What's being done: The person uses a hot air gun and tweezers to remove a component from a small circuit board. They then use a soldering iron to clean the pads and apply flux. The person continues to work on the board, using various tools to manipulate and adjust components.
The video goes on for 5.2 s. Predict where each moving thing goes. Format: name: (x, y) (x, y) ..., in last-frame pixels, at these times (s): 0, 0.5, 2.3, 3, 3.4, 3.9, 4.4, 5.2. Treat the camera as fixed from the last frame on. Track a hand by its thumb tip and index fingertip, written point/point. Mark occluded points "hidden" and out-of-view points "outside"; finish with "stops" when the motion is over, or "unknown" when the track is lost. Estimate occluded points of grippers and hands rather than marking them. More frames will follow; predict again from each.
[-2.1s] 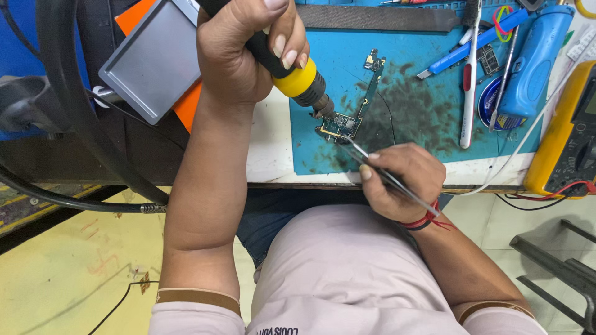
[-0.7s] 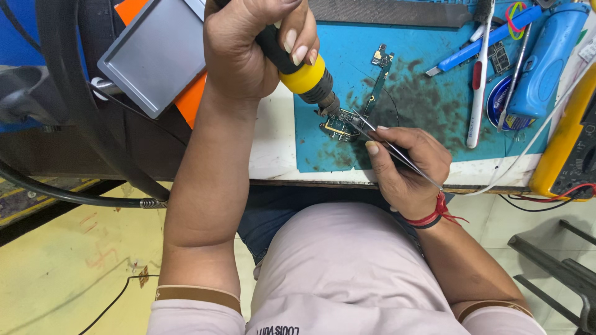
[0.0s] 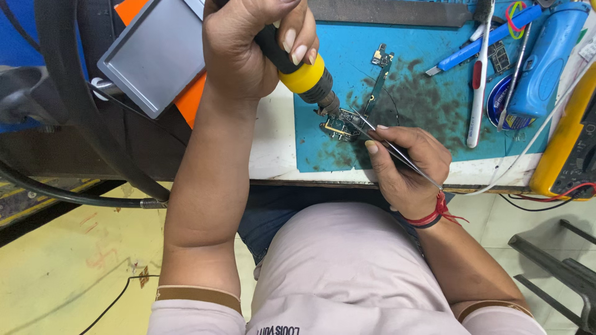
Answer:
metal tweezers: (396, 152) (396, 153) hidden (419, 133) (408, 139) (404, 143) (393, 155) (482, 73)
right hand: (370, 142)/(380, 132) (370, 143)/(379, 132) outside (408, 132)/(412, 112) (394, 134)/(403, 119) (389, 136)/(397, 124) (378, 143)/(385, 136) (459, 73)/(471, 64)

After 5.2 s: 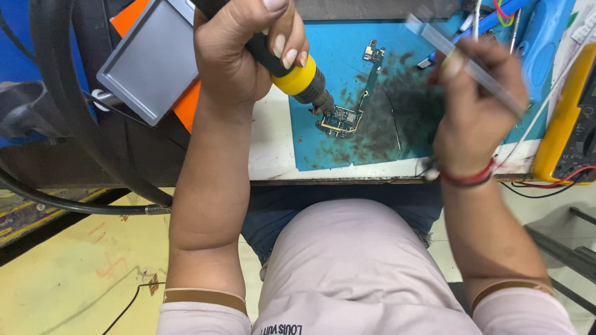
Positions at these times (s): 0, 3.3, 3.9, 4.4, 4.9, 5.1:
metal tweezers: (468, 67) hidden hidden outside (411, 126) (399, 130)
left hand: outside/(274, 32) outside/(278, 26) outside/(279, 28) outside/(274, 33) (263, 13)/(277, 43) (259, 21)/(279, 37)

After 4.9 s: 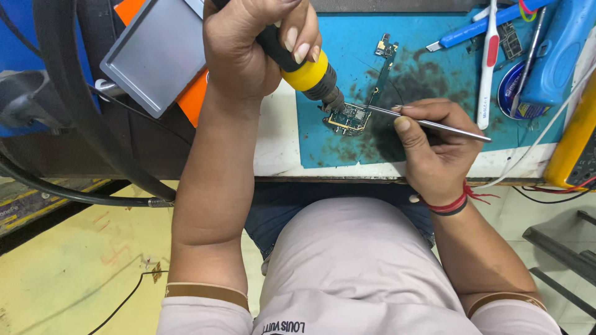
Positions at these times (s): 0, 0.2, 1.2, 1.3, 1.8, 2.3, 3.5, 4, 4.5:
black and yellow hot air gun: (280, 50) (279, 49) (290, 58) (290, 58) (289, 56) (287, 54) (280, 52) (286, 41) (276, 44)
metal tweezers: (424, 123) (411, 126) (411, 129) (410, 129) (410, 130) (410, 131) (409, 128) hidden hidden
left hand: outside/(291, 31) (273, 6)/(293, 25) (287, 4)/(302, 36) (288, 5)/(303, 38) (286, 10)/(305, 32) (284, 15)/(307, 27) (288, 27)/(303, 29) outside/(297, 24) outside/(288, 28)
right hand: (398, 116)/(406, 116) (389, 121)/(398, 118) (382, 122)/(393, 124) (381, 122)/(393, 124) (381, 122)/(393, 121) (381, 123)/(393, 122) (387, 119)/(399, 120) unknown

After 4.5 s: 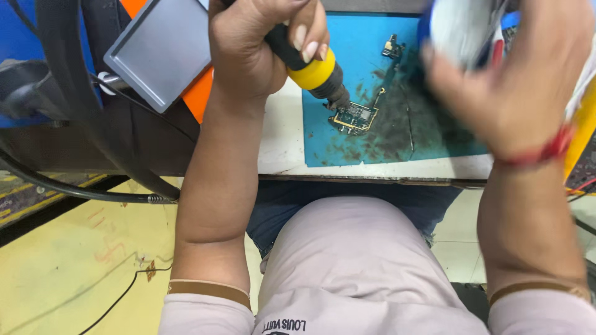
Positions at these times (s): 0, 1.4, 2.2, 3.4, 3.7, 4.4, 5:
metal tweezers: hidden (466, 146) (465, 144) (465, 142) (463, 141) (460, 141) (456, 138)
round blue tub of white flux paste: (462, 30) (422, 94) stops
left hand: outside/(300, 31) (266, 14)/(283, 34) (268, 14)/(288, 31) (265, 11)/(286, 31) (270, 14)/(290, 29) (263, 0)/(283, 25) outside/(276, 29)
right hand: (447, 63)/(496, 2) (454, 135)/(462, 131) (450, 135)/(459, 130) (451, 139)/(461, 131) (447, 134)/(458, 128) (444, 136)/(453, 129) (439, 133)/(448, 127)

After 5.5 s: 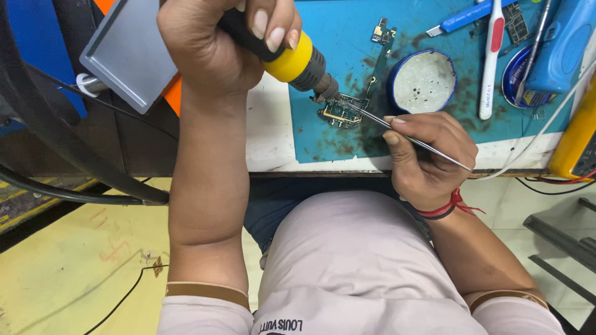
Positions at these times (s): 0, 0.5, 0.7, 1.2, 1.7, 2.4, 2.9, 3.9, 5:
black and yellow hot air gun: (258, 39) (275, 50) (280, 53) (278, 54) (235, 51) (265, 47) (251, 49) stops
left hand: outside/(247, 21) (259, 18)/(281, 24) (282, 36)/(299, 26) (274, 34)/(297, 29) (216, 4)/(237, 48) outside/(279, 28) (235, 15)/(259, 19) (232, 0)/(254, 31) (226, 5)/(253, 20)

